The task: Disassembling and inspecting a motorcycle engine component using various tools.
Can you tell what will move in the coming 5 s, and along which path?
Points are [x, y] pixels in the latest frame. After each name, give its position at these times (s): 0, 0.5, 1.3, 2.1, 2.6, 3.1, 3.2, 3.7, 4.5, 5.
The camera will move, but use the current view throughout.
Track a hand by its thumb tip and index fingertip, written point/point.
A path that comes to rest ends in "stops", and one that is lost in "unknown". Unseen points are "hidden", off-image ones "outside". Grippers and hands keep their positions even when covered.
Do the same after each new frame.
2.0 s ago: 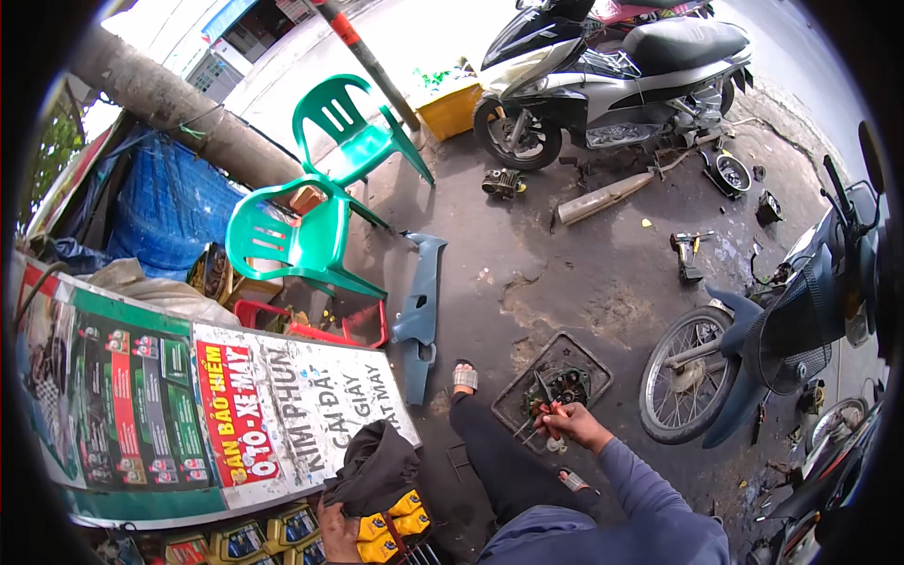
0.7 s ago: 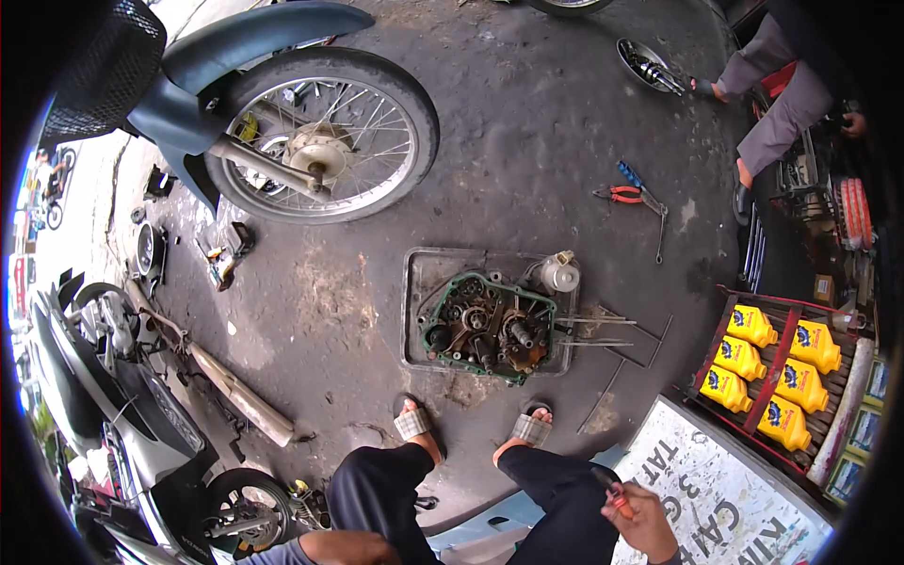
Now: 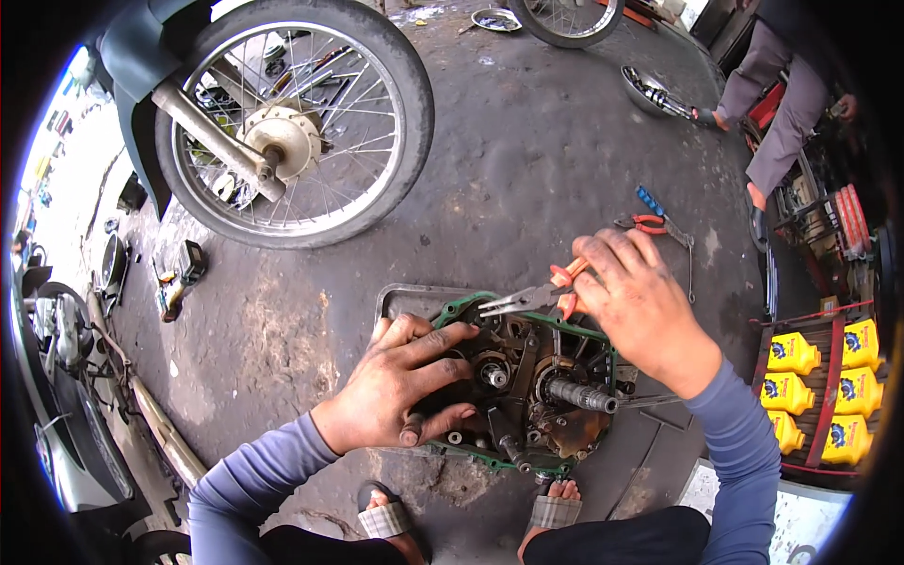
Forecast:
orange-handled needle-nose pliers: [548, 294] [547, 308] [597, 289] [427, 440] [674, 294] [546, 289] [545, 292] [550, 297] [556, 292] [554, 300]
left hand: [464, 410]/[468, 377] [442, 397]/[456, 382] [440, 400]/[448, 383] [450, 395]/[464, 365] [445, 396]/[457, 380] [440, 403]/[449, 377] [437, 408]/[450, 379] [441, 404]/[443, 382] stops
right hand: [580, 301]/[587, 277] [574, 309]/[578, 293] [620, 302]/[627, 293] [452, 460]/[447, 452] [701, 335]/[687, 318] [585, 290]/[583, 271] [583, 294]/[584, 274] [585, 303]/[590, 284] stops

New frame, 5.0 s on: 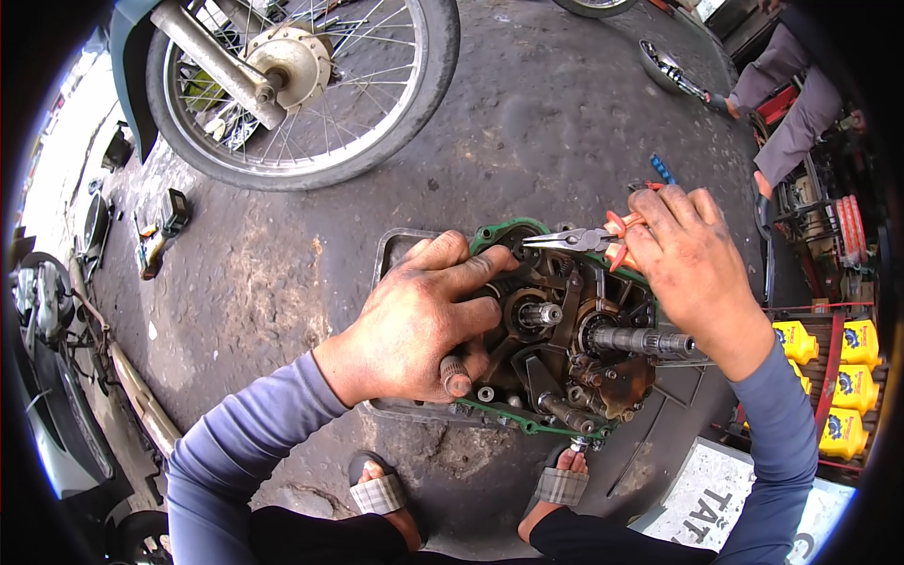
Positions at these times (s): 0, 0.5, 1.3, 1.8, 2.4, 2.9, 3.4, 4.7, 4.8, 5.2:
orange-handled needle-nose pliers: [597, 240] [603, 240] [601, 246] [772, 277] [443, 408] [771, 426] [598, 236] [550, 256] stops
right hand: [636, 251]/[638, 227] [642, 250]/[642, 224] [637, 257]/[633, 238] [770, 318]/[762, 280] [461, 434]/[455, 421] [730, 437]/[734, 419] [635, 241]/[634, 220] [608, 277]/[622, 252] [606, 278]/[624, 251] [607, 281]/[627, 260]

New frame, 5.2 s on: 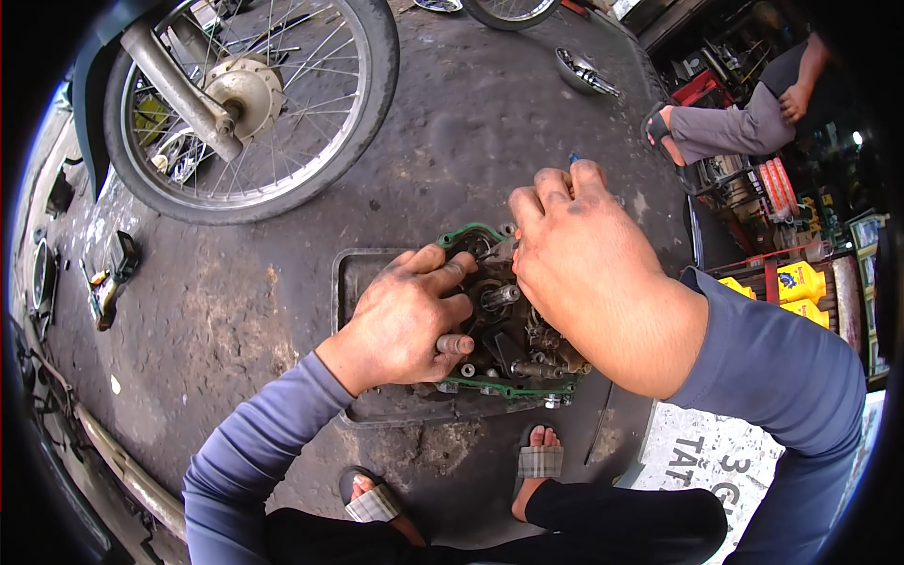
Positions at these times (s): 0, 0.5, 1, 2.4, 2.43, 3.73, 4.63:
orange-handled needle-nose pliers: [503, 251] [532, 236] [482, 471] [510, 237] [509, 238] [540, 226] [542, 210]
left hand: [452, 337]/[447, 317] [450, 335]/[446, 317] [456, 334]/[450, 315] [442, 358]/[433, 328] [443, 358]/[433, 328] [391, 200]/[398, 235] [404, 195]/[447, 219]
right hand: [549, 262]/[562, 244] [566, 242]/[584, 228] [522, 488]/[498, 478] [538, 240]/[543, 223] [539, 240]/[544, 224] [569, 221]/[571, 209] [580, 216]/[571, 195]

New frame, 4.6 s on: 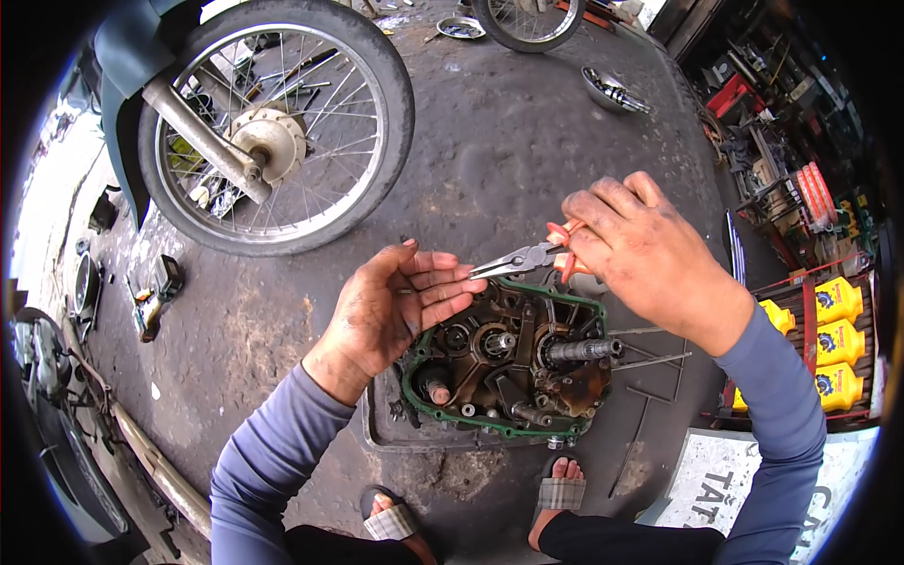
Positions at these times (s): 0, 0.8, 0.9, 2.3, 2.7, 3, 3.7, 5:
orange-handled needle-nose pliers: [541, 254] [522, 267] [523, 266] [519, 269] [525, 261] [519, 268] [491, 262] [621, 426]
left hand: [411, 243]/[453, 265] [370, 245]/[414, 258] [371, 244]/[415, 258] [391, 250]/[439, 264] [394, 250]/[440, 264] unknown
right hand: [580, 260]/[572, 237] [552, 265]/[555, 252] [555, 263]/[557, 248] [551, 265]/[562, 252] [566, 259]/[566, 240] [553, 265]/[557, 244] [545, 266]/[544, 239] [627, 441]/[630, 432]

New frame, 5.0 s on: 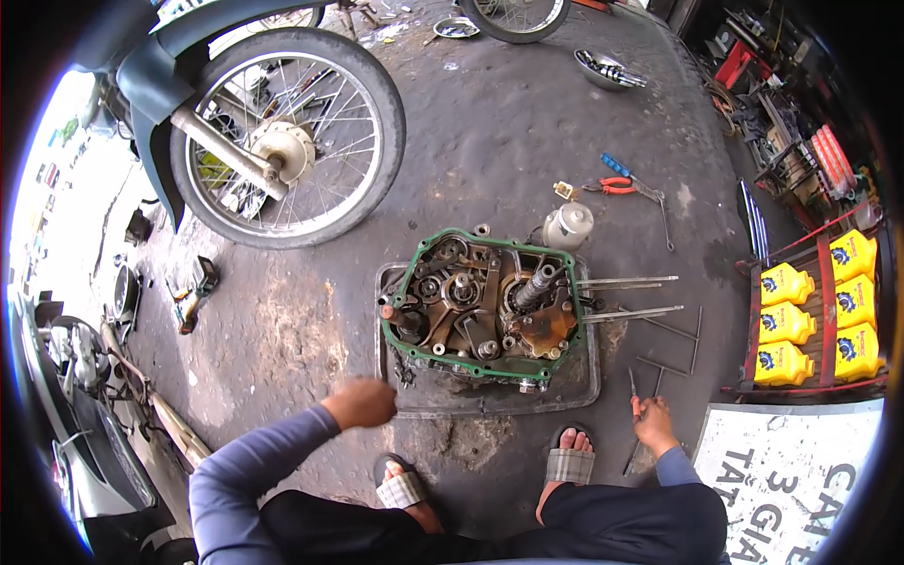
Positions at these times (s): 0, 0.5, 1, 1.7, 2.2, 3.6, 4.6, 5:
engine crankcase with green gasket: [483, 308] [483, 308] [483, 308] [479, 310] [486, 290] [491, 290] [497, 306] [497, 306]
left hand: [392, 411]/[386, 410] [648, 475]/[656, 446] [315, 280]/[332, 280] [392, 261]/[419, 280] [365, 234]/[398, 235] [365, 317]/[376, 275] [355, 526]/[334, 523] outside
right hand: [643, 416]/[646, 407] [750, 439]/[741, 414] [698, 334]/[668, 331] [655, 292]/[629, 285] [679, 277]/[660, 246] [662, 306]/[643, 264] [630, 411]/[627, 408] [539, 449]/[537, 438]

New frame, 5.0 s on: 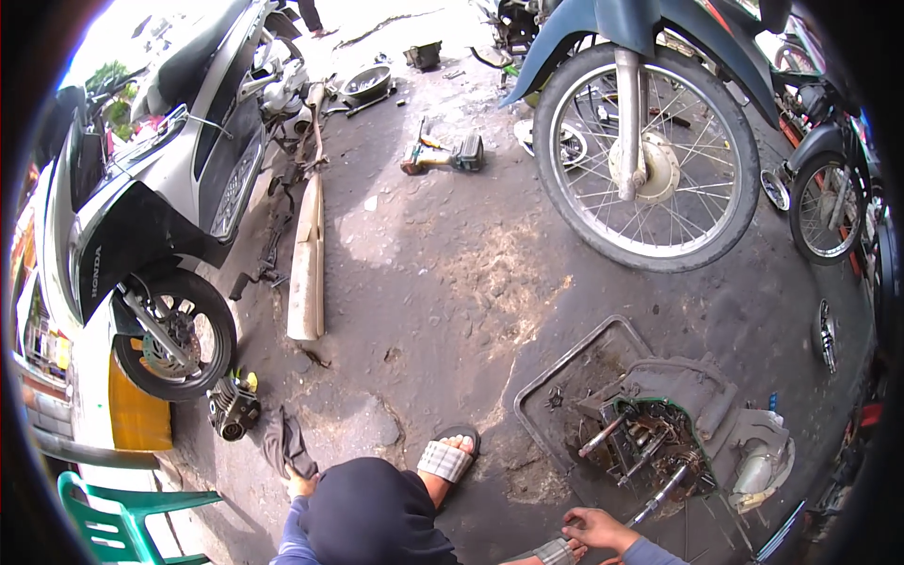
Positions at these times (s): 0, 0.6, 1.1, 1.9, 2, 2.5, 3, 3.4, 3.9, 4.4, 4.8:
dark gray rag: [287, 444] [461, 329] hidden hidden hidden hidden [847, 266] [868, 304] hidden hidden hidden
metal-handled hammer: hidden hidden hidden [633, 117] [633, 117] [633, 117] [633, 117] [624, 114] [722, 106] [864, 277] hidden
left hand: [317, 478]/[296, 468] [407, 326]/[429, 310] [774, 507]/[752, 473] unknown
right hand: [565, 531]/[568, 523] [428, 355]/[438, 337] [774, 550]/[774, 500] unknown

